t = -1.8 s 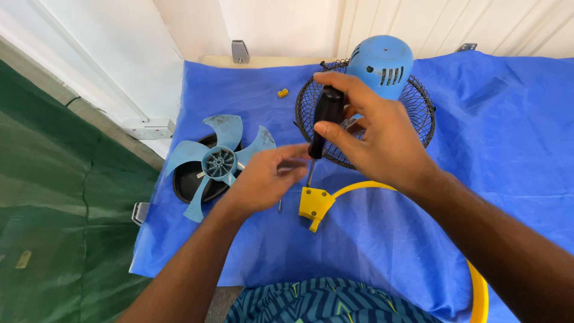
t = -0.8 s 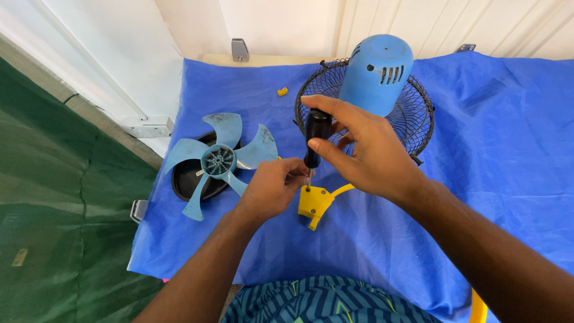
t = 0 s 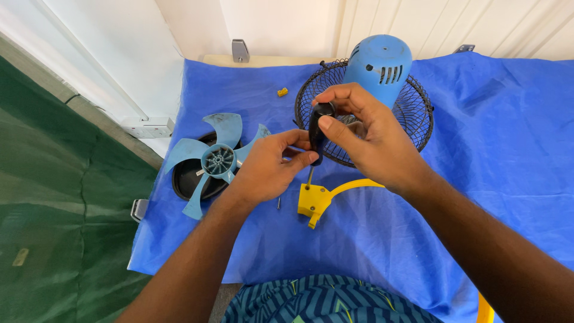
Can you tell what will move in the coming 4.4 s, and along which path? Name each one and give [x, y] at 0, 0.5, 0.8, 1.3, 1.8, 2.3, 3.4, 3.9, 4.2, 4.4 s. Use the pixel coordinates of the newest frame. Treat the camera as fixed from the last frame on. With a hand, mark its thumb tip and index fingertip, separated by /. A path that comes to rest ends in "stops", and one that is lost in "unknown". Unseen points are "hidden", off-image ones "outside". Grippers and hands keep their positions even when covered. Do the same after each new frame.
black-handled screwdriver: [317, 144] [317, 144] [314, 141] [312, 142] [312, 142] [313, 141] [308, 139] [303, 142] stops
left hand: [315, 158]/[312, 141] [316, 162]/[316, 149] [317, 162]/[305, 148] [316, 163]/[315, 137] [320, 160]/[304, 149] [317, 160]/[317, 148] [314, 159]/[303, 148] stops
right hand: [324, 125]/[319, 102] [324, 120]/[313, 102] [322, 117]/[315, 104] [317, 117]/[312, 105] [313, 117]/[312, 104] [318, 115]/[309, 100] [316, 113]/[310, 99] [300, 124]/[300, 103] [302, 125]/[296, 103] [301, 129]/[294, 103]

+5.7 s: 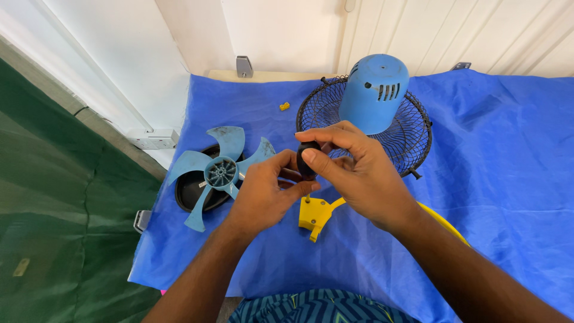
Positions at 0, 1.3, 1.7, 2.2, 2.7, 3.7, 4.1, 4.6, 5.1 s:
left hand: [317, 185]/[305, 176] [312, 183]/[310, 167] [320, 184]/[299, 176] [315, 181]/[316, 164] [320, 182]/[311, 172] stops
right hand: [309, 156]/[298, 140] [316, 147]/[304, 127] [310, 153]/[305, 137] [317, 146]/[308, 128] [306, 150]/[306, 133] [306, 151]/[303, 136] [310, 148]/[300, 130] [306, 151]/[301, 137] [307, 151]/[301, 129]

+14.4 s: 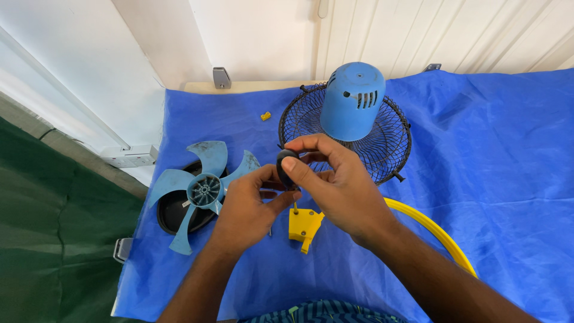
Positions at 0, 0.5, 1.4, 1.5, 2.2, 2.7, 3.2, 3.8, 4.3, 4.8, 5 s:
left hand: [299, 195]/[293, 186] [298, 194]/[299, 182] [299, 198]/[296, 188] [303, 196]/[301, 183] [304, 195]/[300, 183] [303, 197]/[301, 178] [306, 194]/[296, 188] [303, 194]/[301, 179] stops

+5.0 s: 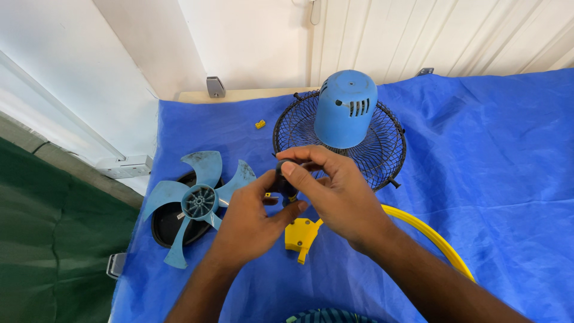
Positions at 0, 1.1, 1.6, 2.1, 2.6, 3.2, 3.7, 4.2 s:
right hand: [288, 170]/[277, 159] [288, 172]/[279, 161] [281, 176]/[274, 161] [278, 180]/[276, 165] [274, 181]/[273, 160] [280, 174]/[283, 154] [285, 173]/[282, 156] [278, 177]/[277, 152]

